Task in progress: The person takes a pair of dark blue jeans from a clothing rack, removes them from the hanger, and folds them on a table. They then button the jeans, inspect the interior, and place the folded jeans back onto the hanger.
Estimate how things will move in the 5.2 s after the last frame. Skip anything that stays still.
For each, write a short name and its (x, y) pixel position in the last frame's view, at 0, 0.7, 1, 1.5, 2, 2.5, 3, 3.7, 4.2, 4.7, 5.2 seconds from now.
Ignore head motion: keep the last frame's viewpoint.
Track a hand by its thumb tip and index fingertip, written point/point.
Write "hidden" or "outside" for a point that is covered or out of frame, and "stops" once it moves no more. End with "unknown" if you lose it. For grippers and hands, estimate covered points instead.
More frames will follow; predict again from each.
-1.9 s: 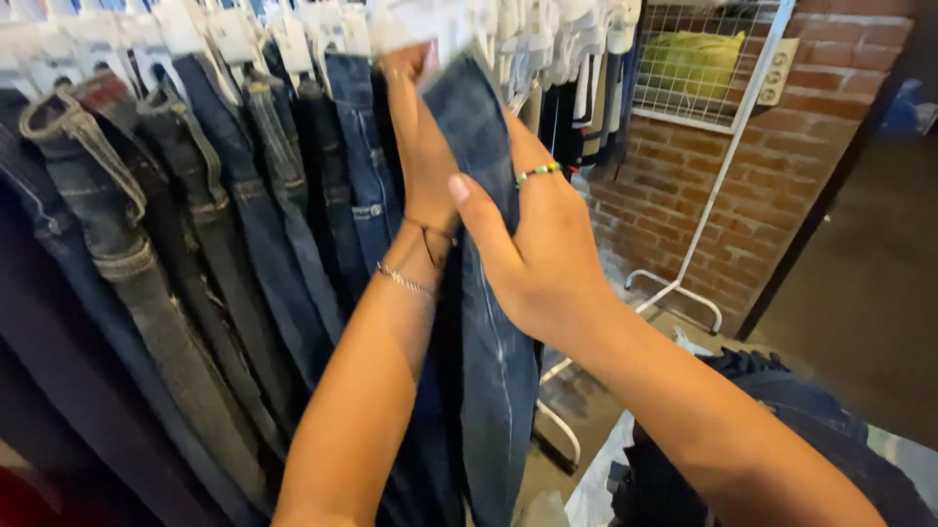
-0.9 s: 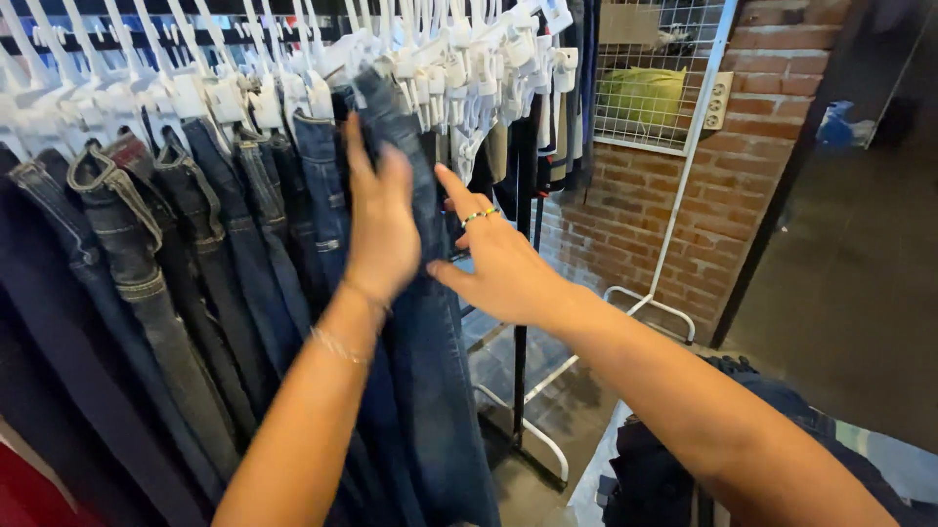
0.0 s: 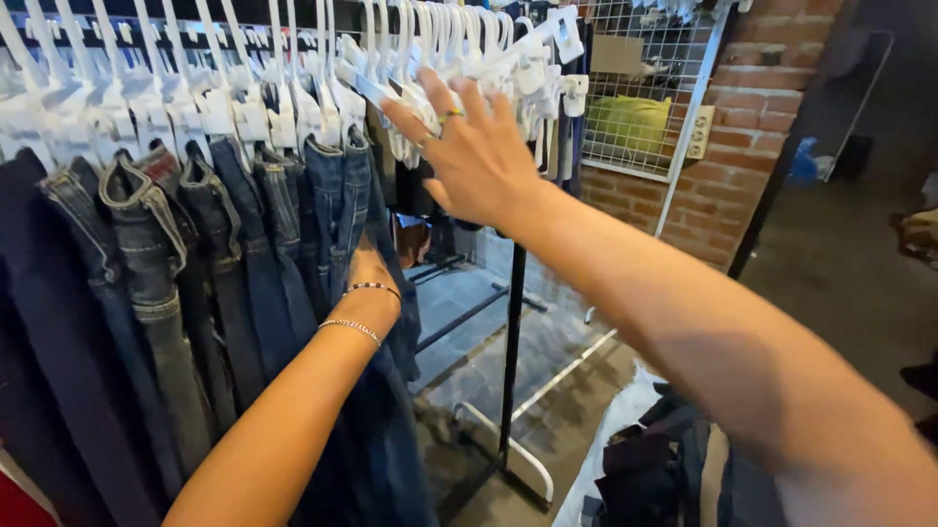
faded blue jeans on a clip hanger: (384, 359) (391, 365) (387, 367) (386, 368) (424, 322) hidden hidden hidden hidden hidden hidden
white plastic clip hanger: (393, 91) (390, 88) (392, 91) (413, 124) (597, 396) outside outside outside outside outside outside
left hand: (376, 256)/(366, 248) (358, 270)/(348, 265) (365, 263)/(356, 257) (385, 294)/(357, 286) (507, 370)/(531, 336) (523, 517)/(534, 522) outside outside outside outside outside
right hand: (432, 180)/(390, 98) (425, 129)/(430, 140) (428, 121)/(425, 123) (430, 132)/(445, 130) outside outside outside outside outside outside outside

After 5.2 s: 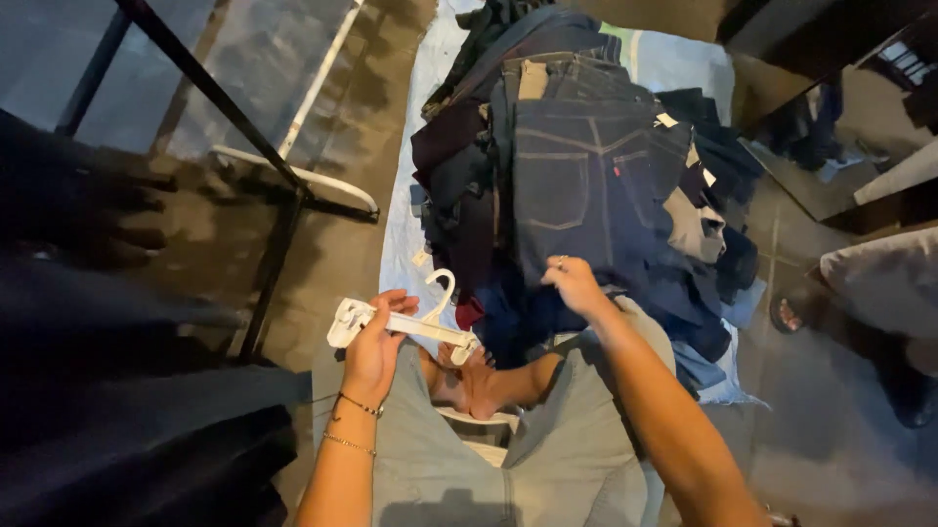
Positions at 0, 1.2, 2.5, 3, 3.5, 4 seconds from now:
white plastic clip hanger: (413, 326) (405, 325) outside outside outside outside
dark blue button-fly jeans: (586, 198) (543, 234) (486, 284) (494, 280) (488, 279) (493, 245)
left hand: (379, 298)/(401, 291) (371, 300)/(391, 292) outside unknown
right hand: (547, 275)/(554, 282) (573, 248)/(599, 228) (530, 296)/(528, 289) (537, 296)/(536, 282) (533, 298)/(531, 287) (549, 283)/(543, 266)

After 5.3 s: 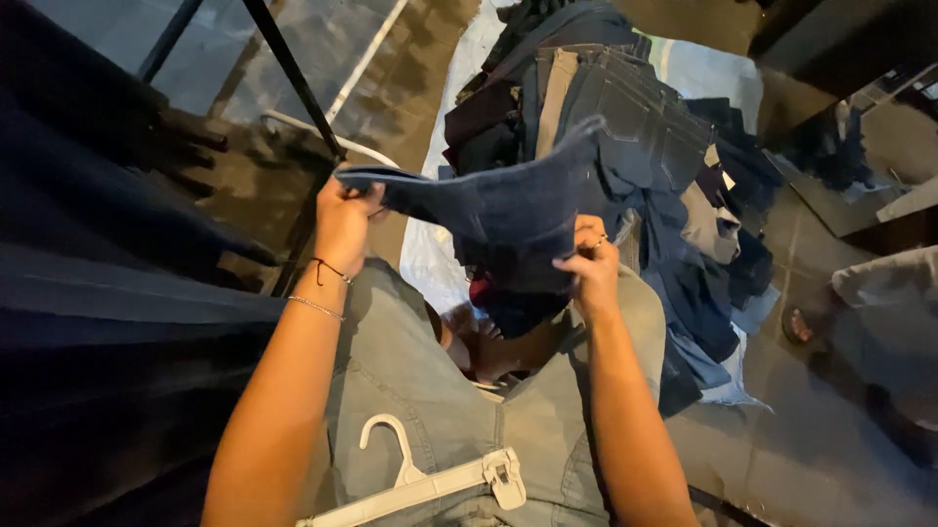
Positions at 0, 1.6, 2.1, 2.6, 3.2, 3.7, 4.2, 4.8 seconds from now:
white plastic clip hanger: (418, 492) (418, 492) (418, 492) (418, 492) (418, 492) (418, 492) (418, 492) (384, 442)
dark blue button-fly jeans: (506, 227) outside (486, 303) (475, 349) (477, 335) (477, 335) (461, 292) (507, 224)

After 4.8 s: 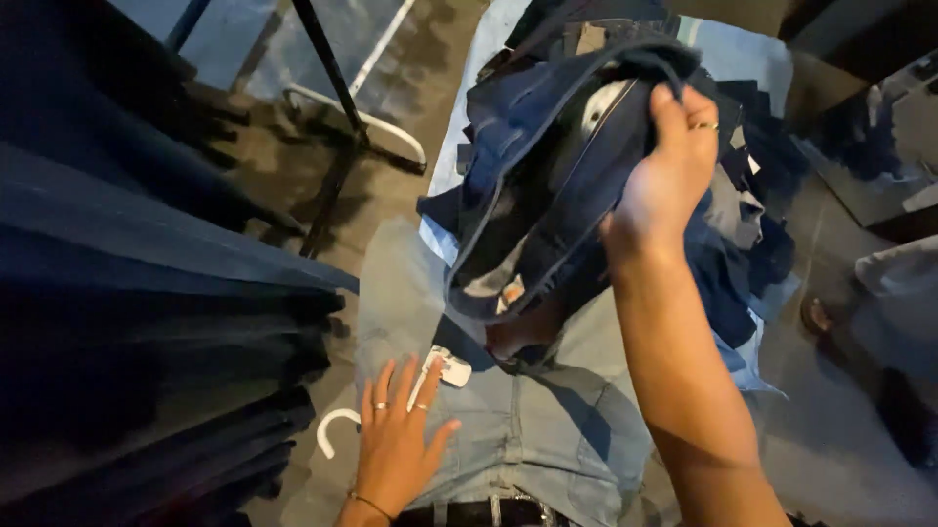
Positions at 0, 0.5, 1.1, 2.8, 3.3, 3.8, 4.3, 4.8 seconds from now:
white plastic clip hanger: (410, 403) (512, 492) (525, 467) stops
dark blue button-fly jeans: (542, 190) (534, 145) (528, 142) (538, 59) (577, 129) (506, 273) (493, 277) (500, 282)
left hand: (457, 425)/(440, 365) (577, 499)/(619, 476) (523, 371)/(523, 352) outside outside (381, 198)/(354, 172) (396, 242)/(361, 206) (401, 295)/(372, 284)
right hand: (663, 101)/(671, 100) (664, 15)/(668, 18) (641, 16)/(648, 19) outside outside (642, 197)/(663, 167) (577, 256)/(615, 209) (600, 249)/(630, 246)

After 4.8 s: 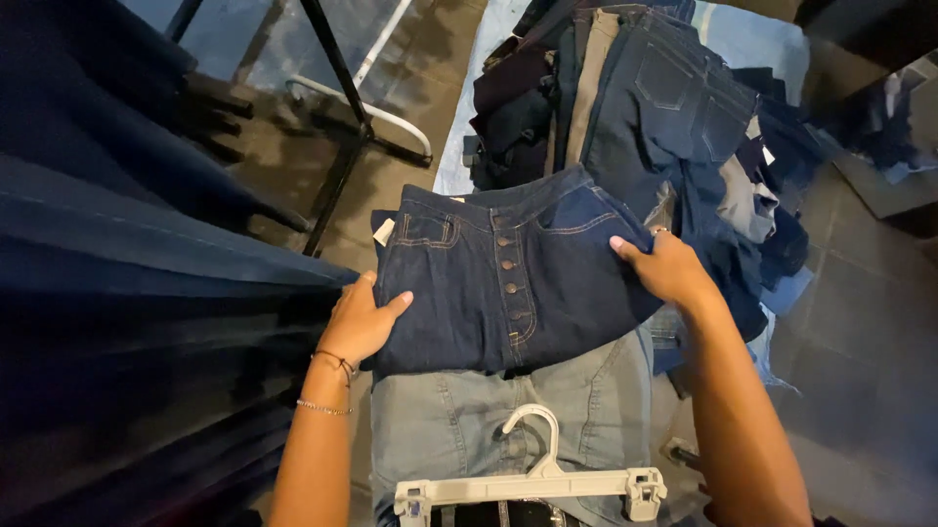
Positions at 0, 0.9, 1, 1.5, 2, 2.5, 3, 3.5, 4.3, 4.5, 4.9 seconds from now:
dark blue button-fly jeans: (509, 278) (514, 307) (512, 312) (514, 313) (525, 317) (527, 321) (535, 314) (548, 309) (527, 310) (525, 314) (528, 326)
left hand: (407, 294)/(377, 282) (364, 324)/(346, 325) (365, 342)/(356, 353) (473, 257)/(467, 249) (515, 236)/(515, 231) (519, 244)/(518, 234) (536, 241)/(534, 230) (556, 244)/(552, 232) (538, 244)/(536, 221) (522, 239)/(541, 213) (533, 244)/(545, 227)
right hand: (611, 243)/(642, 239) (640, 305)/(664, 323) (628, 313)/(641, 325) (557, 237)/(561, 227) (556, 227)/(556, 222) (528, 266)/(538, 248) (544, 249)/(547, 216) (559, 251)/(577, 244) (542, 238)/(542, 224) (536, 245)/(537, 234) (547, 253)/(543, 247)

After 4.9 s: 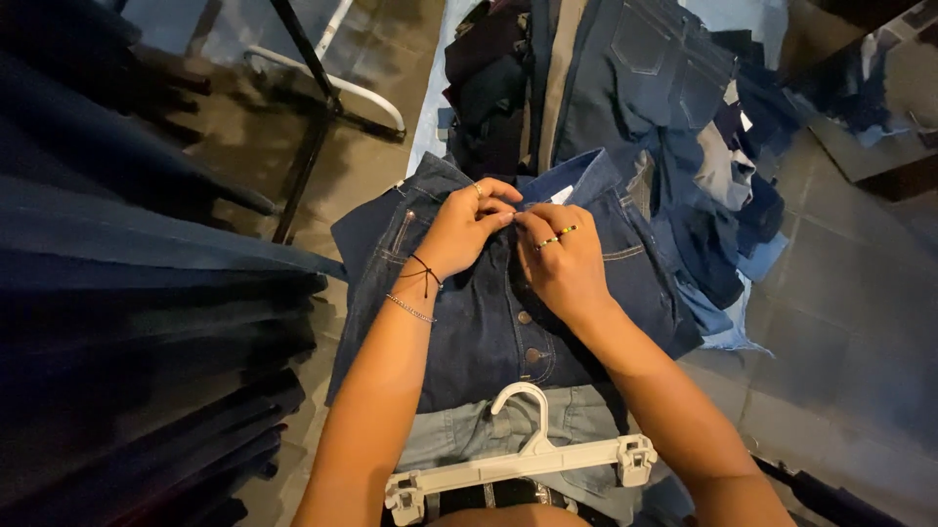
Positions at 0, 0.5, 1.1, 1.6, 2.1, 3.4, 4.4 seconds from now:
left hand: (509, 216)/(521, 197) (499, 197)/(501, 181) (512, 217)/(511, 197) (525, 266)/(523, 239) (511, 252)/(518, 244) (508, 245)/(512, 251) (517, 225)/(512, 210)
right hand: (522, 224)/(518, 218) (565, 215)/(562, 208) (539, 238)/(543, 221) (532, 250)/(538, 228) (537, 268)/(542, 248) (521, 281)/(528, 261) (575, 282)/(571, 263)

